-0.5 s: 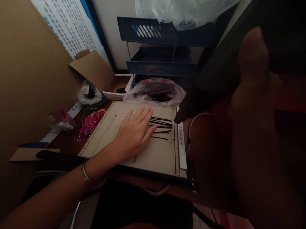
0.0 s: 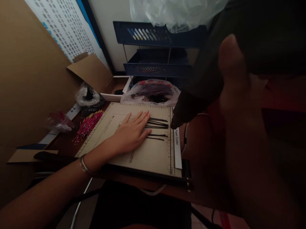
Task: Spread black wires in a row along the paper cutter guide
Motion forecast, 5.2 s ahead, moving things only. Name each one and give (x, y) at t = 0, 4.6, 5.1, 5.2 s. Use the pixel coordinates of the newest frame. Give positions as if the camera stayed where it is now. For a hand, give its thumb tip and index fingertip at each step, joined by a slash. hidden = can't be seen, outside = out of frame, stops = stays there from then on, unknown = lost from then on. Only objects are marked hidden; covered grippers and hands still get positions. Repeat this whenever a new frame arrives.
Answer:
black heat gun: (220, 57) (217, 50) (246, 82) (240, 85)
right hand: (227, 43)/(231, 14) (223, 86)/(209, 68) (228, 101)/(214, 89) (225, 100)/(212, 91)

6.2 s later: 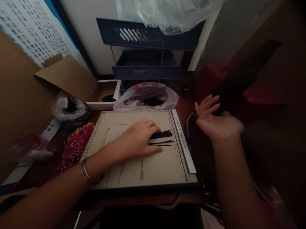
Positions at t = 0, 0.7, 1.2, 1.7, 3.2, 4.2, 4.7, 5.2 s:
black heat gun: (238, 84) (231, 90) stops
bunch of short black wires: (159, 137) (153, 136) (150, 129) (152, 129) (160, 122) (159, 122) (160, 122) (157, 134)
left hand: (161, 150)/(159, 134) (149, 140)/(149, 143) (150, 132)/(150, 134) (150, 134)/(146, 134) (159, 126)/(162, 127) (160, 125)/(157, 129) (159, 126)/(157, 132) (158, 129)/(153, 138)
right hand: (218, 105)/(201, 98) (161, 121)/(167, 124) (164, 132)/(167, 136) (162, 136)/(163, 138) (160, 124)/(166, 133) (163, 128)/(161, 131) (163, 127)/(160, 129) (161, 134)/(161, 114)

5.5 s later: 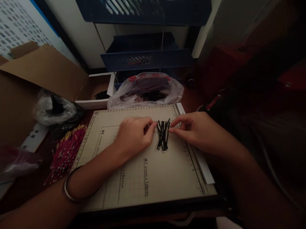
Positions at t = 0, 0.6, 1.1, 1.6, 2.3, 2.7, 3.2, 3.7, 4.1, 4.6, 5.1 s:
left hand: (155, 125)/(152, 132) (156, 131)/(157, 135) (160, 135)/(156, 138) (158, 137)/(155, 141) (155, 136)/(152, 141) (153, 139)/(150, 141) (159, 136)/(154, 137) (163, 138)/(154, 136) (163, 137)/(154, 131) (167, 155)/(155, 136) (172, 154)/(151, 141)
right hand: (169, 129)/(169, 128) (165, 134)/(169, 135) (165, 135)/(173, 141) (171, 134)/(173, 142) (171, 136)/(176, 142) (175, 137)/(178, 144) (175, 136)/(179, 139) (175, 134)/(175, 138) (170, 136)/(172, 140) (172, 135)/(168, 140) (177, 127)/(165, 116)

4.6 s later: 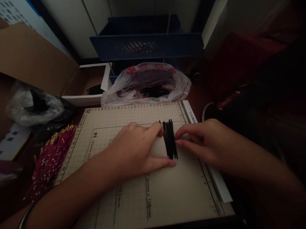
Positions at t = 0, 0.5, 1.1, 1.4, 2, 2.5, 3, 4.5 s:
left hand: (173, 163)/(158, 139) (178, 163)/(153, 146) (181, 164)/(150, 151) (176, 159)/(151, 151) (176, 159)/(151, 150) (178, 160)/(151, 150) (167, 138)/(153, 141) (164, 137)/(152, 140)
right hand: (179, 140)/(173, 146) (185, 129)/(170, 116) (178, 132)/(167, 121) (178, 131)/(167, 124) (178, 133)/(163, 119) (178, 133)/(162, 121) (182, 132)/(167, 115) (177, 138)/(181, 144)

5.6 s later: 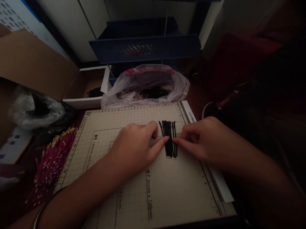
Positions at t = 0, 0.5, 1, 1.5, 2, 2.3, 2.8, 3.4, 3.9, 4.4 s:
bunch of short black wires: (169, 139) (167, 138) (158, 129) (158, 139) (158, 141) (159, 142) (159, 142) (160, 142) stops
left hand: (164, 137)/(152, 141) (162, 137)/(153, 140) (153, 134)/(153, 132) (155, 142)/(156, 141) (153, 140)/(154, 143) (153, 141)/(154, 142) (157, 142)/(155, 142) stops
right hand: (176, 139)/(190, 149) (176, 139)/(179, 149) (182, 133)/(173, 131) (187, 134)/(172, 130) (183, 136)/(175, 137) (183, 136)/(176, 137) (180, 138)/(175, 142) (177, 139)/(174, 144) (178, 140)/(174, 144) (178, 139)/(176, 142)

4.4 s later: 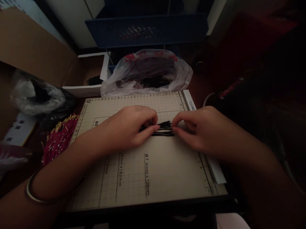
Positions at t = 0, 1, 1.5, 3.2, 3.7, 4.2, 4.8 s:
bunch of short black wires: (160, 128) (159, 129) (159, 128) hidden (95, 78) hidden hidden
left hand: (157, 127)/(153, 130) (153, 126)/(152, 130) (153, 122)/(155, 127) (71, 66)/(66, 63) (98, 85)/(91, 82) (93, 60)/(100, 68) (156, 83)/(157, 82)
right hand: (177, 127)/(174, 130) (177, 129)/(174, 133) (178, 127)/(174, 131) (177, 128)/(174, 131) (177, 125)/(171, 126) (175, 125)/(168, 124) (174, 126)/(169, 125)

